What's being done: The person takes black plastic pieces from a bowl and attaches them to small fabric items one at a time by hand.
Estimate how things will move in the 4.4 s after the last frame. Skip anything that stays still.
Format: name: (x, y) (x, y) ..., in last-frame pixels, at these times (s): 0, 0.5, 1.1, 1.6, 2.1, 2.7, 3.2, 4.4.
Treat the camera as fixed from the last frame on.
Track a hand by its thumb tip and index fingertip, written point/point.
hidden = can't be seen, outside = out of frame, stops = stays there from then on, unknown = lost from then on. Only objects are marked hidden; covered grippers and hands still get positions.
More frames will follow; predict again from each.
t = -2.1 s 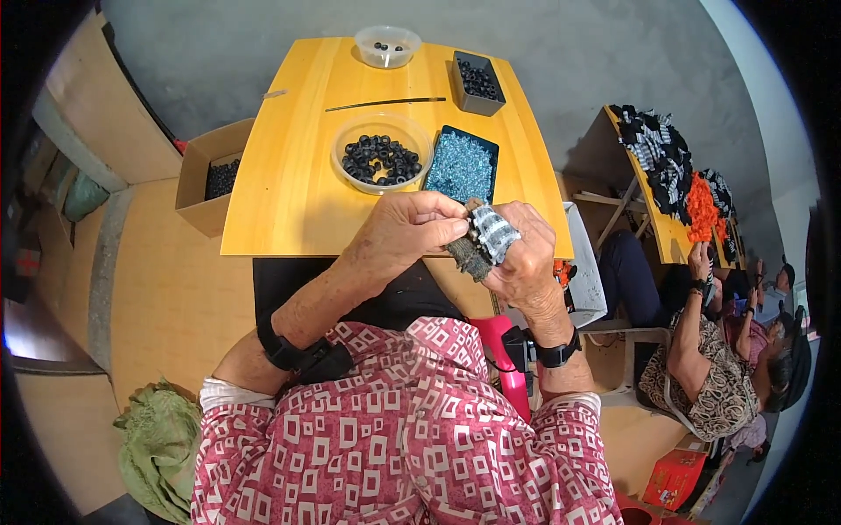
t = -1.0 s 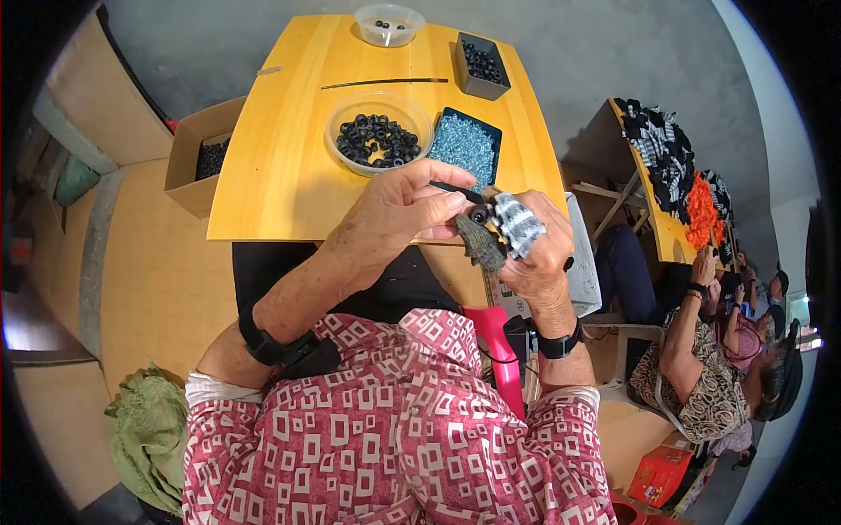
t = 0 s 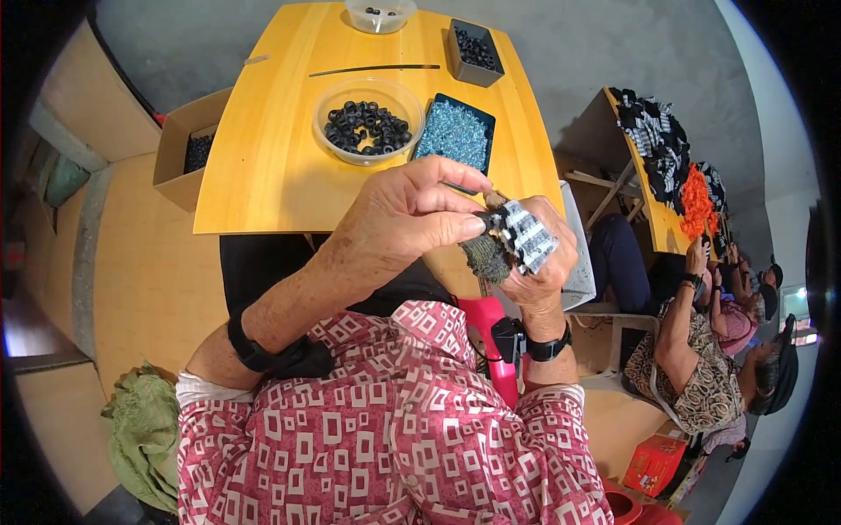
black plastic ring: (486, 223) (476, 214) (474, 205) (475, 209) (463, 211) (470, 212) (472, 219) (468, 214)
left hand: (471, 223)/(485, 187) (462, 215)/(473, 181) (462, 211)/(465, 160) (462, 213)/(462, 155) (462, 219)/(460, 143) (460, 216)/(458, 147) (462, 214)/(465, 159) (463, 213)/(459, 155)
right hand: (474, 237)/(501, 217) (483, 234)/(487, 208) (481, 233)/(490, 202) (482, 225)/(482, 201) (471, 235)/(486, 209) (462, 232)/(483, 207) (462, 238)/(485, 205) (460, 232)/(475, 204)

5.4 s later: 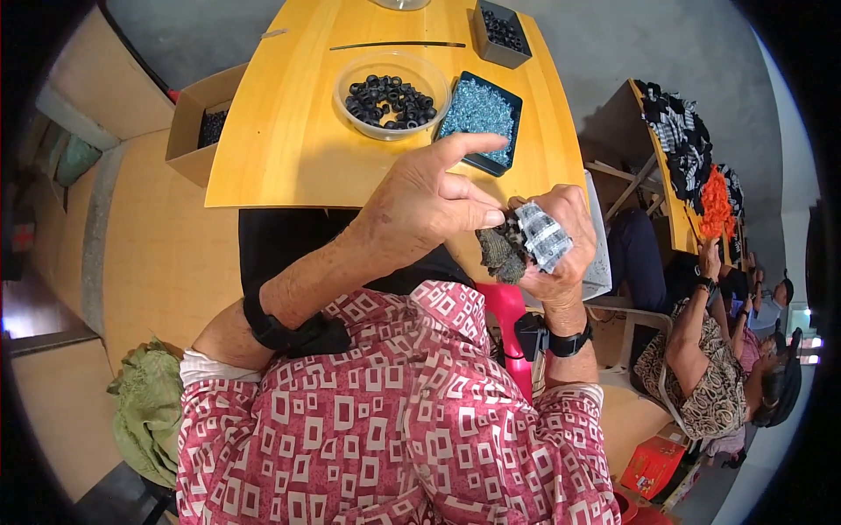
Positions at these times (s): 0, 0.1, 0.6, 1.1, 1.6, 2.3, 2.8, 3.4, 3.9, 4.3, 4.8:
black plastic ring: (503, 222) (502, 224) (475, 214) (486, 193) (495, 192) (495, 192) hidden hidden (490, 192) (487, 196) (488, 201)
left hand: (495, 215)/(500, 145) (495, 206)/(503, 152) (484, 146)/(505, 142) (477, 140)/(497, 142) (482, 192)/(487, 182) (483, 195)/(487, 186) (453, 191)/(453, 183) (434, 192)/(433, 190) (479, 186)/(483, 179) (475, 197)/(483, 160) (479, 198)/(488, 152)
right hand: (491, 238)/(519, 213) (490, 235)/(520, 212) (463, 223)/(495, 197) (473, 212)/(497, 185) (488, 213)/(509, 177) (499, 213)/(508, 180) (481, 220)/(498, 218) (454, 226)/(471, 216) (490, 211)/(505, 181) (480, 213)/(507, 180) (480, 217)/(503, 195)

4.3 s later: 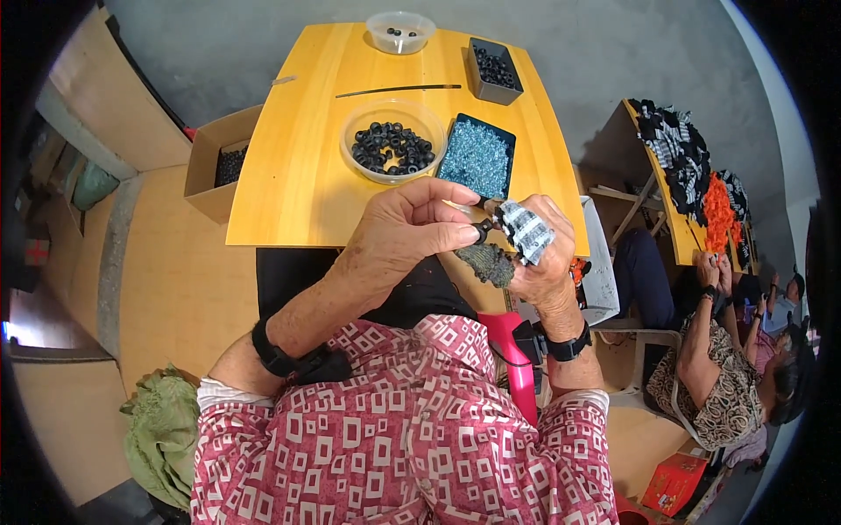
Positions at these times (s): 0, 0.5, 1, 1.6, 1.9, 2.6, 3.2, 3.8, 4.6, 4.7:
black plastic ring: (480, 232) (481, 236) (477, 227) (479, 237) (459, 240) (466, 225) (473, 211) (462, 232) stops
left hand: (467, 234)/(474, 200) (471, 235)/(478, 191) (467, 224)/(472, 185) (468, 234)/(472, 190) (474, 183)/(483, 167) (492, 195)/(509, 200) (471, 218)/(474, 202) (452, 232)/(457, 222) (456, 243)/(461, 225) (454, 244)/(460, 226)
right hand: (475, 248)/(498, 216) (475, 252)/(495, 230) (479, 249)/(493, 214) (477, 251)/(491, 219) (469, 257)/(479, 231) (466, 272)/(467, 249) (482, 236)/(491, 203) (476, 266)/(477, 246) (485, 259)/(489, 238) (487, 258)/(487, 239)

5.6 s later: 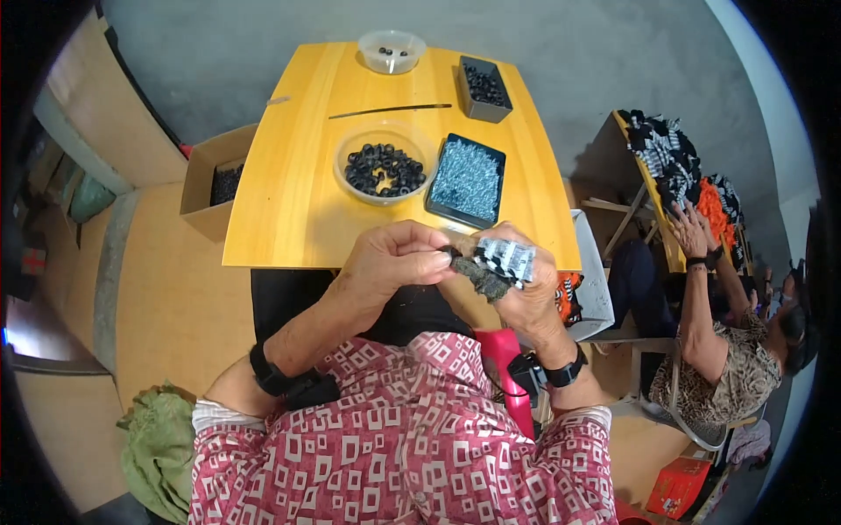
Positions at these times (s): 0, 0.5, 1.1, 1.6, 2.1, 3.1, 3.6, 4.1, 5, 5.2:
black plastic ring: (449, 255) (452, 248) (449, 252) (451, 254) (445, 260) (454, 259) (460, 258) (464, 259) (439, 255) (434, 261)
left hand: (442, 254)/(445, 241) (442, 253)/(446, 243) (440, 257)/(443, 247) (442, 250)/(447, 247) (439, 260)/(441, 253) (436, 262)/(437, 256) (447, 251)/(454, 250) (453, 260)/(461, 257) (438, 184)/(469, 198) (437, 190)/(485, 208)
right hand: (471, 267)/(474, 249) (466, 263)/(467, 244) (455, 276)/(462, 252) (445, 273)/(460, 248) (450, 273)/(460, 242) (461, 291)/(459, 267) (463, 271)/(477, 253) (460, 268)/(478, 253) (449, 276)/(462, 259) (434, 278)/(444, 255)

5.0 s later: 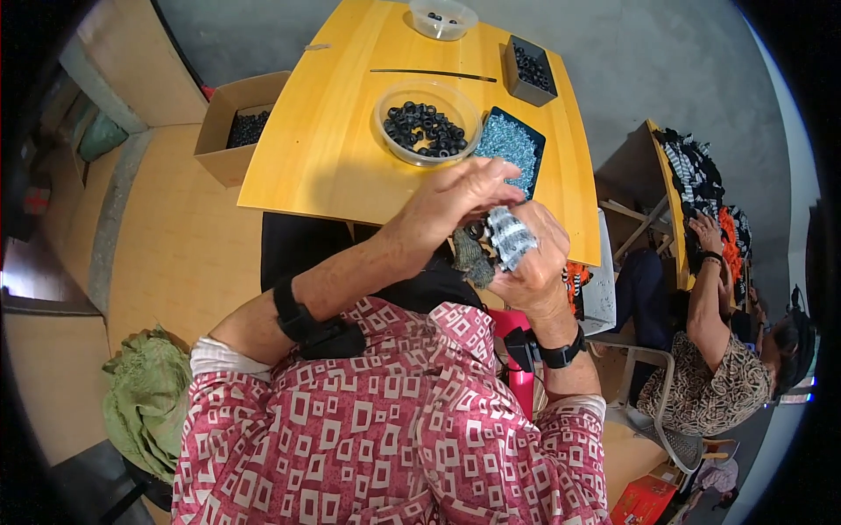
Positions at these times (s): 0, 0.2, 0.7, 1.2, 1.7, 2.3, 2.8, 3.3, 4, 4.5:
black plastic ring: (474, 230) (468, 235) (466, 228) (475, 228) (432, 256) (403, 248) (384, 242) (386, 257) (423, 235) (368, 177)
left hand: (491, 160)/(513, 180) (490, 165)/(528, 193) (477, 166)/(503, 178) (464, 225)/(471, 217) (432, 242)/(437, 246) (414, 244)/(419, 245) (379, 232)/(386, 235) (383, 244)/(385, 244) (415, 240)/(423, 219) (354, 180)/(370, 160)
right hand: (480, 253)/(498, 238) (466, 253)/(480, 231) (461, 240)/(481, 218) (473, 252)/(483, 214) (456, 256)/(444, 251) (362, 330)/(340, 321) (304, 324)/(291, 300) (317, 327)/(308, 308) (461, 255)/(476, 214) (501, 211)/(500, 194)

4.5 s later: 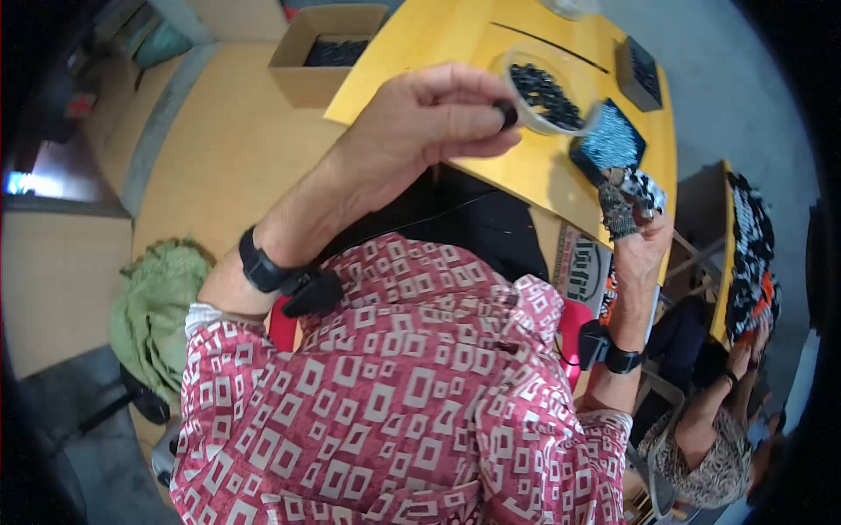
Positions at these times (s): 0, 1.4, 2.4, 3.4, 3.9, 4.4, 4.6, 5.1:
black plastic ring: (505, 114) (481, 130) (523, 171) (532, 177) (535, 181) (558, 191) (563, 197) (558, 191)
left hand: (491, 112)/(508, 98) (467, 118)/(481, 110) (517, 162)/(524, 158) (525, 171)/(533, 165) (530, 175)/(538, 169) (551, 191)/(562, 178) (557, 196)/(568, 182) (552, 193)/(561, 180)
right hand: (601, 197)/(605, 180) (636, 172)/(633, 159) (614, 156)/(611, 132) (637, 138)/(624, 125) (642, 142)/(631, 129) (595, 219)/(609, 184) (583, 222)/(601, 189) (576, 226)/(589, 209)

